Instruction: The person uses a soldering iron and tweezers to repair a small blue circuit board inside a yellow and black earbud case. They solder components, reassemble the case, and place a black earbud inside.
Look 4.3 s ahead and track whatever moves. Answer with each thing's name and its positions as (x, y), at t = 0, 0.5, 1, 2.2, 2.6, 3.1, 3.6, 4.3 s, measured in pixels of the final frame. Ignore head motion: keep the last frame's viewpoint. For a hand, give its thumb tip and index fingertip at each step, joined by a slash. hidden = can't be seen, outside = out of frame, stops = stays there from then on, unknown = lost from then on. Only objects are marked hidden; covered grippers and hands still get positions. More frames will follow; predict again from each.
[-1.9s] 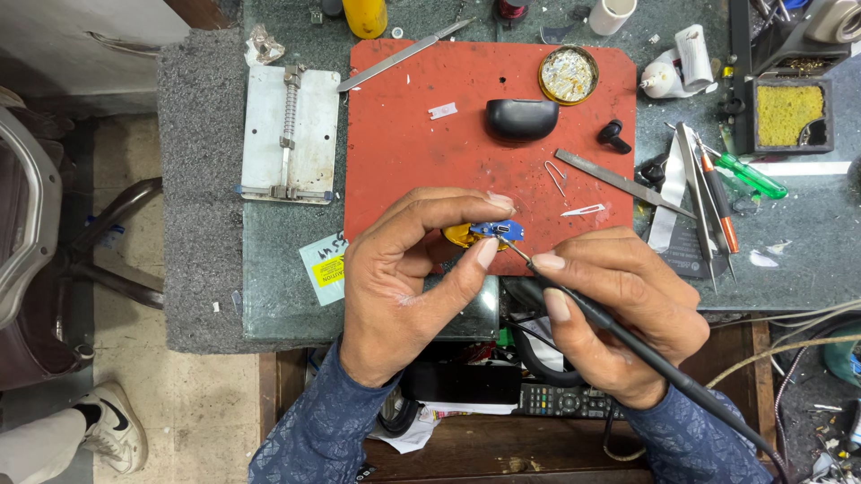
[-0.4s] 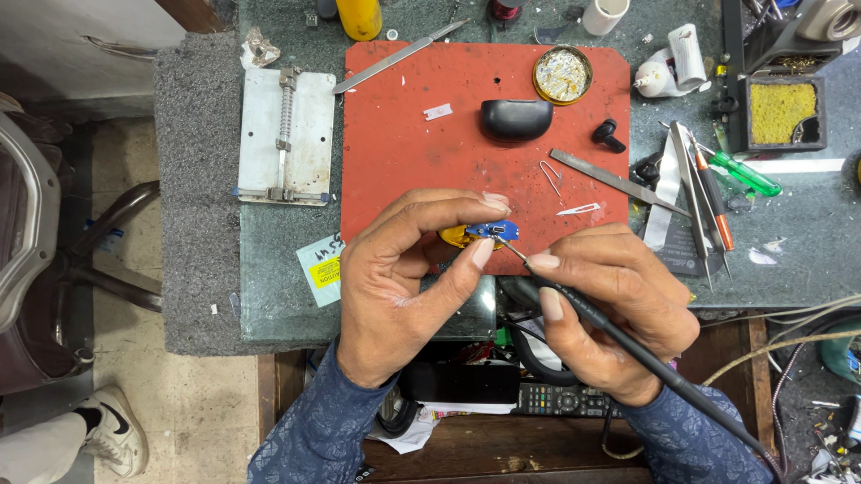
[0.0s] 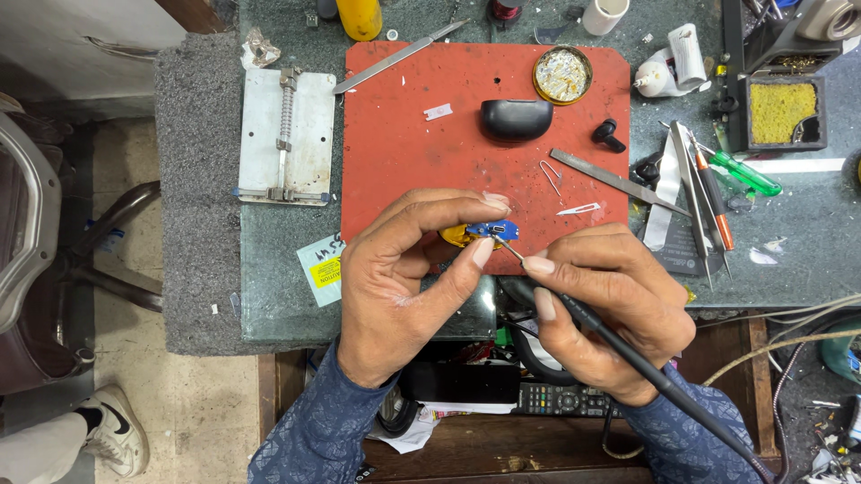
black soldering iron: (627, 352) (675, 345) (689, 133) (707, 146) (711, 240) (628, 314) (613, 315) (606, 334)
yellow and black earbud case insert with blue circuit board: (479, 234) (483, 237) (468, 230) (464, 223) (459, 214) (464, 216) stops
left hand: (483, 249)/(488, 209) (487, 254)/(492, 216) (469, 247)/(474, 209) (466, 238)/(470, 200) (465, 232)/(466, 189) (468, 231)/(473, 192) stops
right hand: (535, 290)/(539, 262) (616, 282)/(634, 252) (611, 89)/(613, 77) (637, 72)/(653, 83) (686, 205)/(668, 219) (572, 276)/(570, 251) (550, 278)/(553, 248) (534, 284)/(541, 254)

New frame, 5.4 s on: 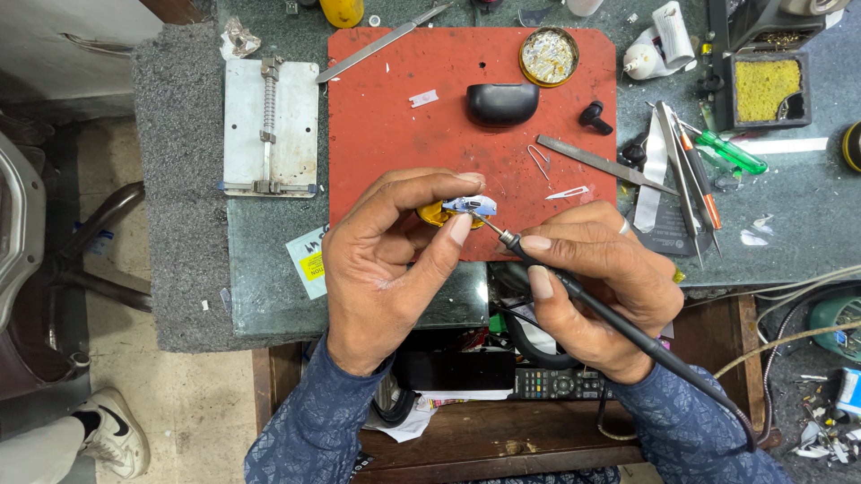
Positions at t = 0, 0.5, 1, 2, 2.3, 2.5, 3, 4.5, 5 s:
black soldering iron: (605, 313) (608, 316) (665, 289) (664, 294) (686, 255) (655, 285) (620, 300) (607, 323) (602, 333)
right hand: (534, 271)/(541, 243) (540, 270)/(545, 241) (602, 212)/(604, 211) (598, 213)/(601, 216) (658, 224)/(637, 233) (610, 252)/(604, 243) (557, 267)/(556, 246) (538, 278)/(543, 254) (531, 283)/(537, 256)

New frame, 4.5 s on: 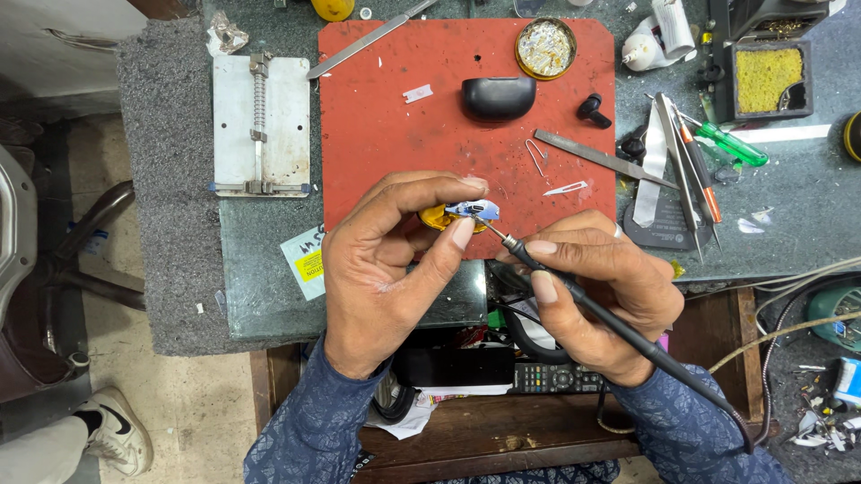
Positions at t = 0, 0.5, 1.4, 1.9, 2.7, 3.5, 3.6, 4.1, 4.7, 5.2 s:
black soldering iron: (608, 319) (604, 329) (640, 317) (620, 310) (621, 309) (616, 306) (614, 305) (603, 324) (626, 324) (812, 182)
right hand: (537, 274)/(542, 250) (531, 279)/(536, 252) (605, 275)/(612, 250) (542, 250)/(574, 243) (527, 255)/(555, 251) (522, 257)/(550, 253) (522, 260)/(550, 253) (510, 269)/(538, 256) (547, 255)/(579, 245) (795, 132)/(791, 130)

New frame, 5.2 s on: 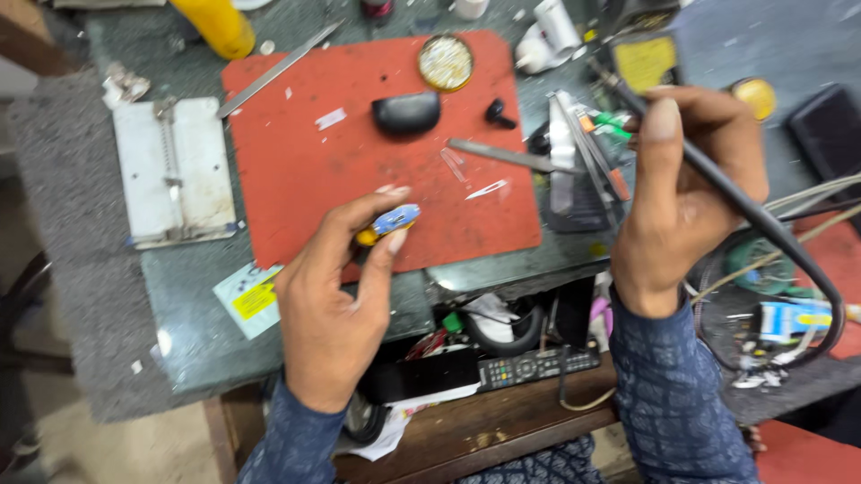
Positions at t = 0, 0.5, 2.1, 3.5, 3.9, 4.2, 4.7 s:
black soldering iron: (689, 151) outside hidden (734, 16) (734, 16) (734, 16) hidden
yellow and black earbud case insert with blue circuit board: (389, 225) (387, 213) (392, 233) (416, 267) stops
left hand: (397, 235)/(392, 198) (398, 222)/(383, 185) (392, 254)/(315, 188) (442, 292)/(442, 307) (441, 293)/(440, 304) (447, 294)/(445, 304) (445, 295)/(447, 304)
right hand: (662, 110)/(661, 108) outside outside (476, 232)/(477, 222) (486, 239)/(488, 233) (492, 244)/(497, 243) (496, 243)/(500, 242)

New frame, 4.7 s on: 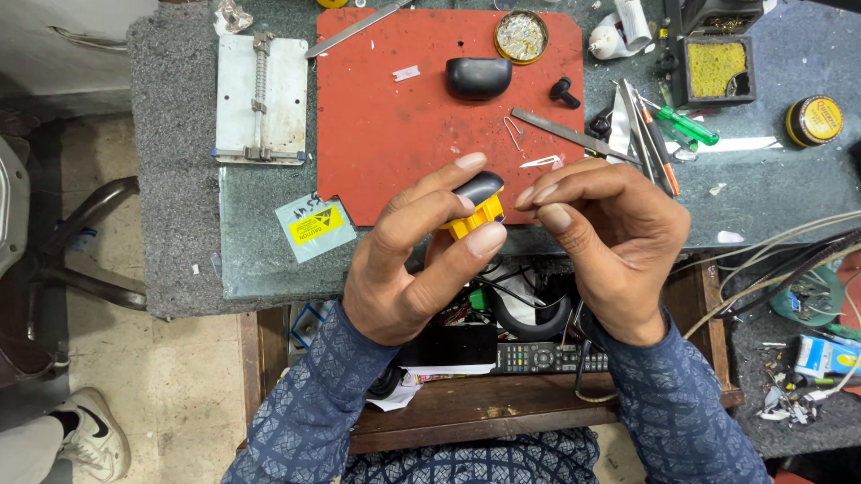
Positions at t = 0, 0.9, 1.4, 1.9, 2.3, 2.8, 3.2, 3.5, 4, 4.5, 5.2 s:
yellow and black earbud case insert with blue circuit board: (475, 206) (477, 204) (493, 204) (494, 203) (493, 203) (485, 200) (486, 203) (492, 199) (488, 213) (483, 195) (469, 195)
long steel tweezers: (642, 141) (642, 141) (642, 141) (642, 141) (642, 141) (642, 141) (642, 141) (642, 141) (642, 141) (642, 141) (686, 84)
left hand: (491, 246)/(500, 237) (478, 231)/(490, 226) (467, 226)/(498, 193) (492, 225)/(499, 189) (492, 226)/(487, 181) (472, 222)/(453, 168) (466, 209)/(474, 189) (478, 218)/(491, 209) (485, 239)/(518, 234) (457, 204)/(479, 177) (447, 196)/(477, 179)
right hand: (546, 205)/(550, 206) (518, 215)/(521, 207) (528, 206)/(530, 195) (540, 193)/(557, 165) (560, 186)/(614, 149) (513, 213)/(526, 187) (505, 219)/(523, 202) (513, 223)/(519, 209) (516, 227)/(519, 217) (624, 161)/(640, 149) (709, 146)/(716, 144)

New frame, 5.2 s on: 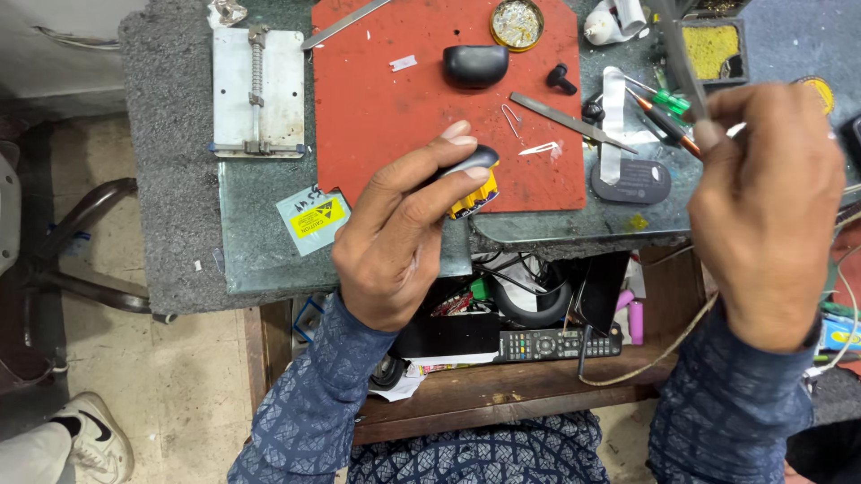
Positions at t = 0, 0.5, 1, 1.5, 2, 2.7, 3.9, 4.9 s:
yellow and black earbud case insert with blue circuit board: (470, 184) (476, 186) (476, 186) (477, 186) (475, 182) (470, 171) (483, 173) (464, 157)
long steel tweezers: (683, 67) (701, 239) (666, 248) (646, 233) (660, 228) (649, 234) (676, 230) (712, 203)
left hand: (448, 187)/(477, 168) (450, 191)/(482, 173) (448, 193)/(484, 171) (444, 195)/(483, 168) (450, 191)/(484, 165) (436, 190)/(463, 145) (459, 199)/(478, 140) (446, 185)/(456, 127)
right hand: (706, 130)/(712, 128) (579, 202)/(612, 197) (542, 208)/(572, 214) (532, 208)/(553, 206) (539, 216)/(561, 210) (529, 230)/(553, 214) (561, 200)/(583, 198) (609, 210)/(627, 191)

